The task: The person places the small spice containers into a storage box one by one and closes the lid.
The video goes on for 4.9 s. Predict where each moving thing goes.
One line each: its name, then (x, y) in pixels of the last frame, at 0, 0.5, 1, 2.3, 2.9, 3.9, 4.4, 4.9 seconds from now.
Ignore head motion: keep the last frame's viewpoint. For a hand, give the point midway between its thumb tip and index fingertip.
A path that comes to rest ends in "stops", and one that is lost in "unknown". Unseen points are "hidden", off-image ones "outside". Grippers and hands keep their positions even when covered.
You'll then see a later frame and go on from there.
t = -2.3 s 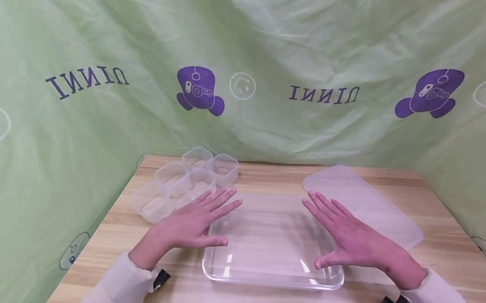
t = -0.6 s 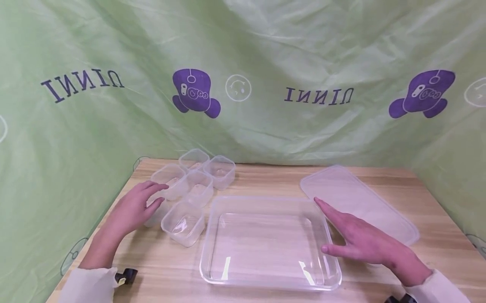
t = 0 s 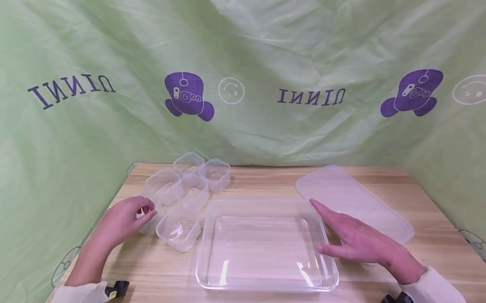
small clear plastic container: (147, 215) (145, 211) (141, 208) (142, 208) (142, 209) (152, 189) (190, 194) (227, 203)
left hand: (153, 214) (151, 212) (147, 206) (132, 221) (130, 223) (138, 207) (172, 213) (211, 219)
right hand: (317, 225) (317, 226) (318, 226) (317, 225) (318, 226) (317, 221) (317, 214) (316, 213)

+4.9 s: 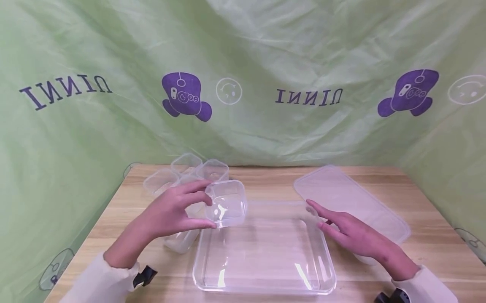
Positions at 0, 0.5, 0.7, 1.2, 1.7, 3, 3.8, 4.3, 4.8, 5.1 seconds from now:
small clear plastic container: (226, 204) (247, 215) (253, 214) (264, 213) (275, 220) (294, 223) (297, 225) stops
left hand: (209, 220) (229, 228) (235, 227) (249, 226) (258, 232) (280, 233) (284, 238) stops

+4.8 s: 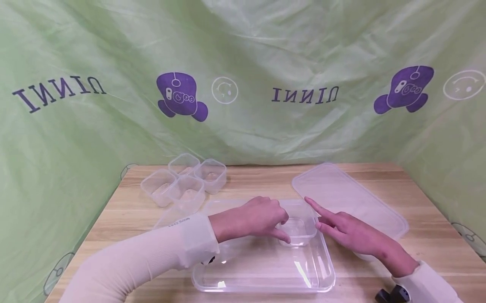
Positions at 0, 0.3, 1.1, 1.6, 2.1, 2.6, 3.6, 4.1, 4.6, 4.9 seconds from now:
left hand: (284, 236) (285, 236) (266, 209) (229, 200) (212, 211) (194, 220) (176, 227) stops

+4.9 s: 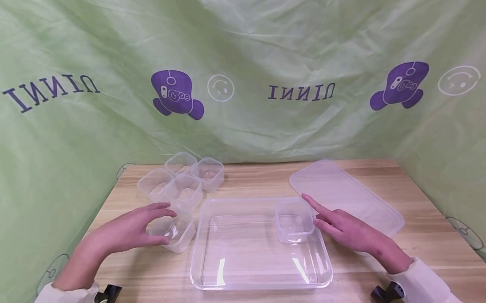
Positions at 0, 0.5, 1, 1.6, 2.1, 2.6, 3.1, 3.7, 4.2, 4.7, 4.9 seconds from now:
small clear plastic container: (173, 229) (171, 229) (172, 231) (173, 230) (172, 230) (172, 231) (173, 231) (171, 228) (172, 223) (174, 217) (175, 216)
left hand: (172, 230) (167, 230) (163, 232) (154, 247) (163, 241) (158, 245) (158, 246) (156, 242) (157, 238) (157, 234) (157, 233)

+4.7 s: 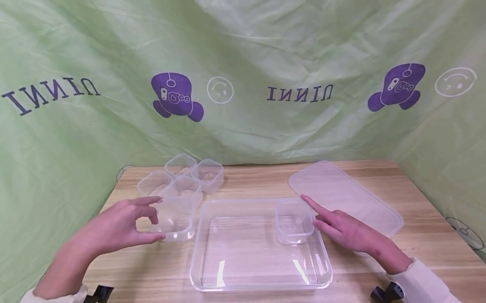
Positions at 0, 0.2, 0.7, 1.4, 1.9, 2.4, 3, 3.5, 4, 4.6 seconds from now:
small clear plastic container: (175, 220) (176, 218) (178, 213) (181, 209) (192, 213) (213, 221) (239, 230) (256, 242) (268, 248) (285, 251)
left hand: (157, 236) (157, 235) (158, 232) (163, 227) (175, 231) (196, 239) (224, 247) (240, 259) (252, 264) (268, 267)

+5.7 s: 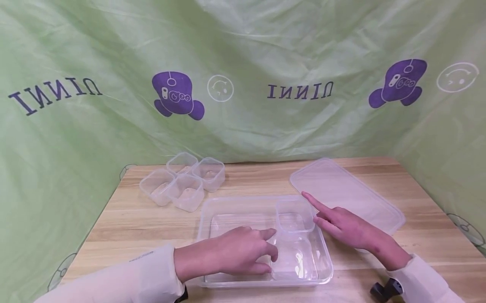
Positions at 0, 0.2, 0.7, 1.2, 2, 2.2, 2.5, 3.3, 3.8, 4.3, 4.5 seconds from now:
small clear plastic container: (292, 255) (294, 256) (299, 256) (303, 257) stops
left hand: (272, 269) (274, 267) (279, 271) (284, 271) (282, 265) (277, 260) (266, 253) (238, 226) (217, 210) (201, 199) (197, 193)

